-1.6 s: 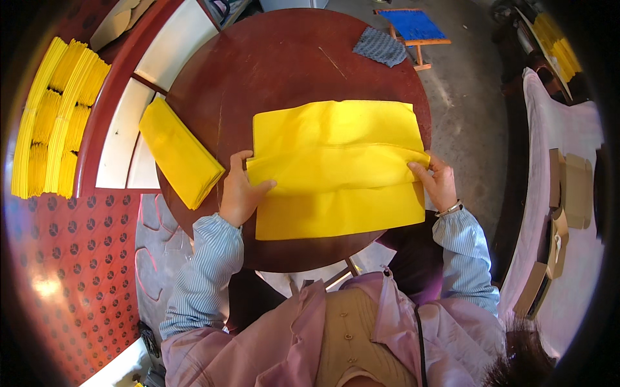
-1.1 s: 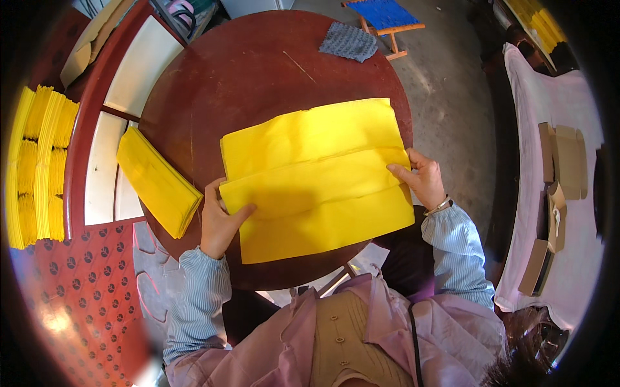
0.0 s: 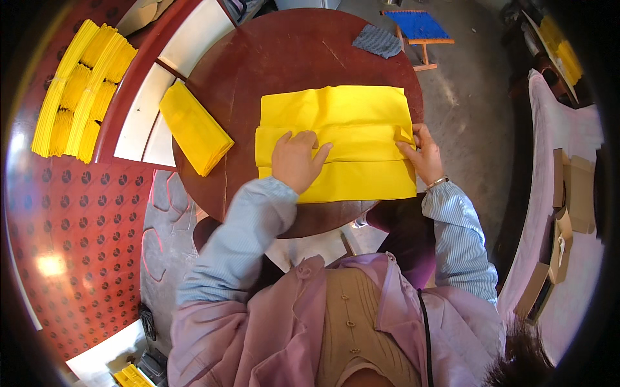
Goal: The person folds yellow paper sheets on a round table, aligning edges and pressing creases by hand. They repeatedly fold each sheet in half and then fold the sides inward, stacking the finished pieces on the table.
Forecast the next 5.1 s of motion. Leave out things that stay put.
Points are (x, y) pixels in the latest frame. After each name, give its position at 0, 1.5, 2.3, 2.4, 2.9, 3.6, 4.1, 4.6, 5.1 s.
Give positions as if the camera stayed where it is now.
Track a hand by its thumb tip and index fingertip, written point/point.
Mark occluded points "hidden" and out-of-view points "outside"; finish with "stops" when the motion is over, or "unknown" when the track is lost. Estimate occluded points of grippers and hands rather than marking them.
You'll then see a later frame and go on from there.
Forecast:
yellow paper sheet with a seam: (339, 155) (332, 156) (315, 108) (310, 100) (289, 97) (289, 97) (293, 95) (293, 99) (311, 204)
stack of wrinkled yellow paper sheets: (334, 109) (331, 110) (311, 72) (304, 64) (293, 72) stops
left hand: (320, 159)/(316, 142) (315, 149)/(297, 118) (303, 109)/(289, 85) (299, 101)/(286, 78) (251, 147)/(236, 119) (294, 112)/(298, 107) (311, 83)/(314, 88) (306, 107)/(308, 97) (298, 193)/(290, 166)
right hand: (399, 143)/(406, 131) (353, 149)/(362, 118) (328, 106)/(337, 78) (323, 98)/(332, 71) unknown

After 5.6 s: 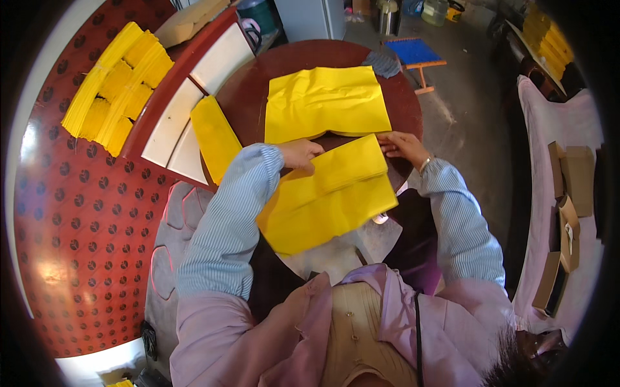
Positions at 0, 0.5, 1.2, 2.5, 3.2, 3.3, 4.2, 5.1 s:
yellow paper sheet with a seam: (327, 193) (344, 185) (341, 178) (333, 178) stops
left hand: (311, 174)/(322, 164) (338, 158)/(342, 149) (341, 166)/(341, 139) (286, 189)/(281, 150) (298, 176)/(309, 156) (298, 173)/(310, 156) (277, 168)/(282, 155) (290, 161)/(288, 152)
right hand: (387, 130)/(378, 134) (375, 141)/(376, 141) (385, 139)/(384, 136) (353, 178)/(345, 142) (347, 178)/(341, 146) (347, 176)/(339, 146) (365, 166)/(348, 142) (368, 166)/(347, 146)

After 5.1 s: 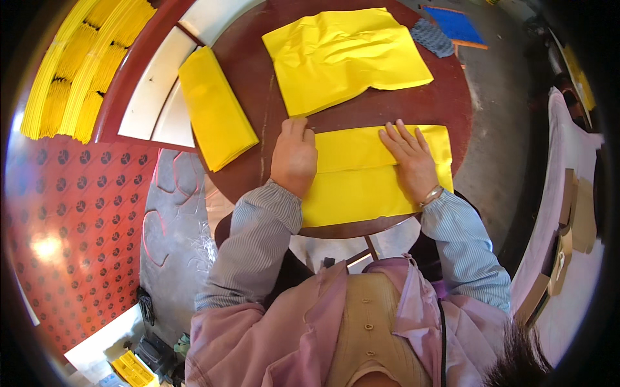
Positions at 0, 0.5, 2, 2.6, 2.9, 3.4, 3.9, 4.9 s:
yellow paper sheet with a seam: (363, 174) (376, 173) (376, 173) (376, 173) (376, 173) (376, 173) (384, 172) (371, 153)
left hand: (308, 142)/(306, 129) (354, 159)/(357, 130) (380, 166)/(366, 125) (346, 181)/(328, 141) (396, 179)/(392, 141) (370, 187)/(377, 152) (359, 195)/(373, 162) (312, 178)/(278, 145)
right hand: (402, 159)/(383, 132) (419, 148)/(408, 121) (403, 149)/(413, 119) unknown

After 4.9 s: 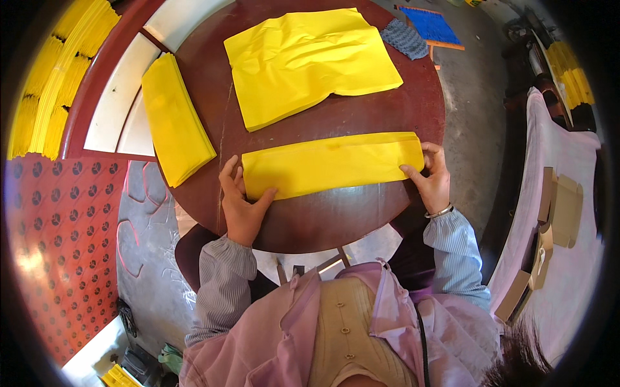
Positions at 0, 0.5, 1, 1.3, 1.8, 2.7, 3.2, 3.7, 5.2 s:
yellow paper sheet with a seam: (332, 164) (325, 164) (329, 165) (333, 164) (333, 161) (325, 165) (325, 165) (325, 165) (317, 171)
left hand: (274, 190)/(237, 157) (269, 191)/(228, 162) (262, 190)/(270, 158) (291, 187)/(288, 149) (315, 179)/(306, 149) (322, 175)/(305, 144) (316, 180)/(301, 147) (298, 186)/(286, 154) (284, 201)/(281, 189)
right hand: (404, 166)/(418, 145) (406, 165)/(412, 151) (406, 165)/(403, 154) (404, 158)/(405, 152) (404, 157)/(404, 152) (361, 179)/(357, 164) (335, 179)/(334, 151) (333, 174)/(329, 142) (329, 198)/(326, 188)

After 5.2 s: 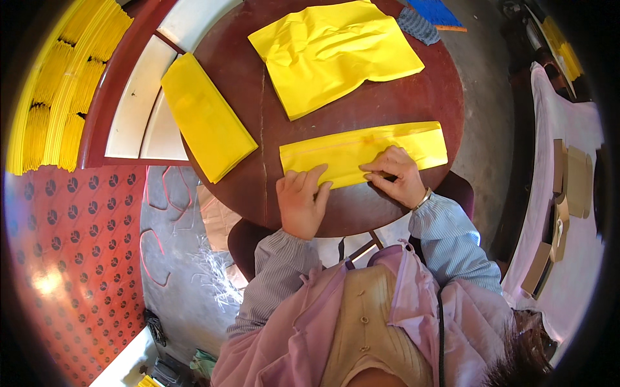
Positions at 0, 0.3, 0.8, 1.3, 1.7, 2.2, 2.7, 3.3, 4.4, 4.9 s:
yellow paper sheet with a seam: (360, 154) (360, 156) (365, 155) (372, 154) (371, 156) (372, 157) (370, 157) (372, 158) (371, 162) (371, 162)
left hand: (327, 188)/(325, 176) (327, 188)/(329, 175) (339, 194)/(338, 178) (340, 185)/(355, 169) (328, 192)/(329, 186) (336, 179)/(340, 169) (322, 196)/(323, 189) (336, 185)/(347, 169) (331, 194)/(328, 185) (338, 196)/(348, 185)
right hand: (370, 180)/(367, 171) (378, 178)/(372, 171) (390, 177)/(387, 166) (397, 168)/(391, 159) (410, 178)/(405, 170) (391, 175)/(387, 168) (395, 188)/(394, 177) (422, 168)/(424, 161) (417, 173)/(423, 169) (378, 192)/(369, 179)

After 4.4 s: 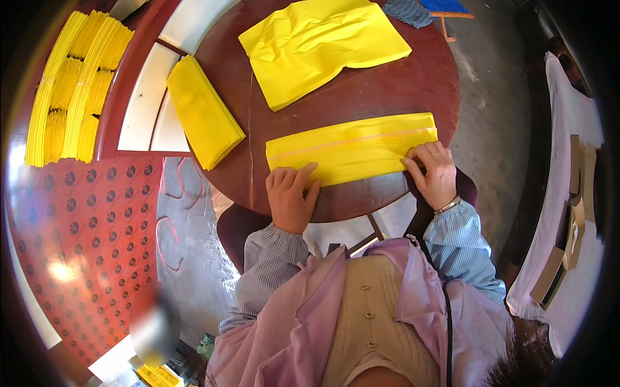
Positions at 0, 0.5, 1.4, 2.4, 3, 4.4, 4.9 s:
left hand: (317, 182)/(313, 172) (323, 184)/(331, 172) (328, 172)/(329, 159) (345, 176)/(373, 160) (324, 184)/(331, 165) (329, 164)/(327, 140) (360, 176)/(364, 144)
right hand: (407, 161)/(413, 158) (363, 181)/(352, 167) (420, 153)/(428, 157) (400, 172)/(398, 162) (392, 175)/(390, 166) (401, 164)/(399, 148) (420, 164)/(423, 149)

